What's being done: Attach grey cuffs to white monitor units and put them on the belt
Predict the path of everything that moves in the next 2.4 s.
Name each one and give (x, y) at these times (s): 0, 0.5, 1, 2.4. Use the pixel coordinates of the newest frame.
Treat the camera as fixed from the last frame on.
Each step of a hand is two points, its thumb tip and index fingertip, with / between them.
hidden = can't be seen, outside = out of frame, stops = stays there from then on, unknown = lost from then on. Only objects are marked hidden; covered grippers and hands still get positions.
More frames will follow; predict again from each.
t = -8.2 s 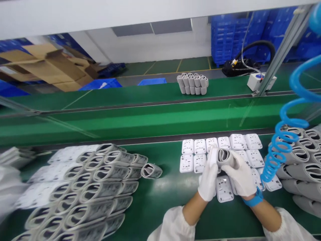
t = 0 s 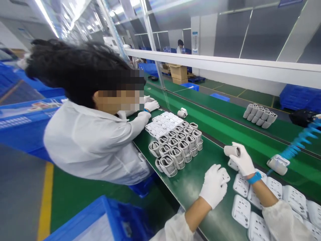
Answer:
white monitor unit: (225, 177) (222, 168) (221, 151) (228, 146)
grey rolled cuff: (231, 151) (238, 147) (242, 146) (234, 152)
left hand: (222, 185)/(225, 171) (221, 177)/(218, 159) (227, 150)/(221, 149) (224, 144)/(226, 138)
right hand: (230, 156)/(232, 145) (237, 152)/(241, 143) (243, 151)/(245, 144) (236, 152)/(234, 144)

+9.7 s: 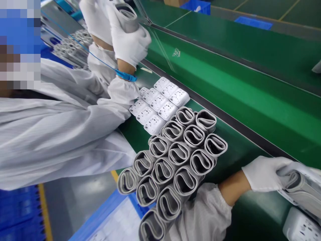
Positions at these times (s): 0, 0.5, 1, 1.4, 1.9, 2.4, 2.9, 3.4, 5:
white monitor unit: (293, 196) (293, 196) (291, 174) (296, 181) outside outside hidden hidden hidden
grey rolled cuff: (302, 187) (302, 187) (289, 158) (303, 167) outside outside outside outside hidden
left hand: (295, 186)/(298, 169) (292, 182)/(296, 168) (292, 166)/(281, 139) outside/(310, 149) (311, 208)/(305, 150) (284, 202)/(307, 177) (298, 190)/(308, 170) outside outside

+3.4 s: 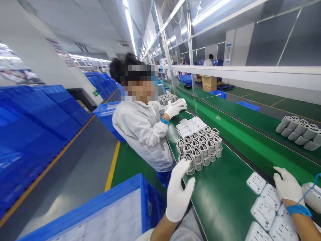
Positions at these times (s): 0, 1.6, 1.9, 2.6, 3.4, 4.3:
grey rolled cuff: hidden (211, 215) (209, 201) (220, 200) (221, 175) (221, 169)
grey rolled cuff: hidden (220, 201) (217, 195) (233, 197) (235, 199) (225, 198)
grey rolled cuff: hidden (227, 191) (226, 190) (231, 189) (237, 187) (233, 193)
grey rolled cuff: hidden (232, 169) (241, 178) (240, 167) stops
left hand: (193, 178)/(189, 164) (211, 217)/(213, 204) (209, 204)/(211, 198) (222, 200)/(227, 201) (211, 179)/(216, 169) (226, 206)/(232, 191)

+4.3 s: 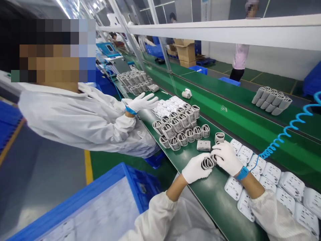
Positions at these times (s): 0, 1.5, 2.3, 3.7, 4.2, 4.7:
grey rolled cuff: (207, 163) (192, 146) stops
grey rolled cuff: (214, 159) (210, 160) (207, 161) (200, 148) stops
grey rolled cuff: hidden hidden (212, 154) (215, 148) (210, 163) hidden
grey rolled cuff: (220, 138) (219, 145) (223, 149) (219, 147) (206, 162) (223, 148)
left hand: (209, 169)/(213, 157) (209, 166)/(213, 159) (205, 164)/(204, 166) (208, 162)/(209, 151) (217, 169)/(213, 162) unknown
right hand: (217, 155)/(211, 156) (215, 159)/(208, 149) (215, 157)/(213, 149) (220, 151)/(222, 135) (209, 166)/(206, 156) (231, 141)/(228, 137)

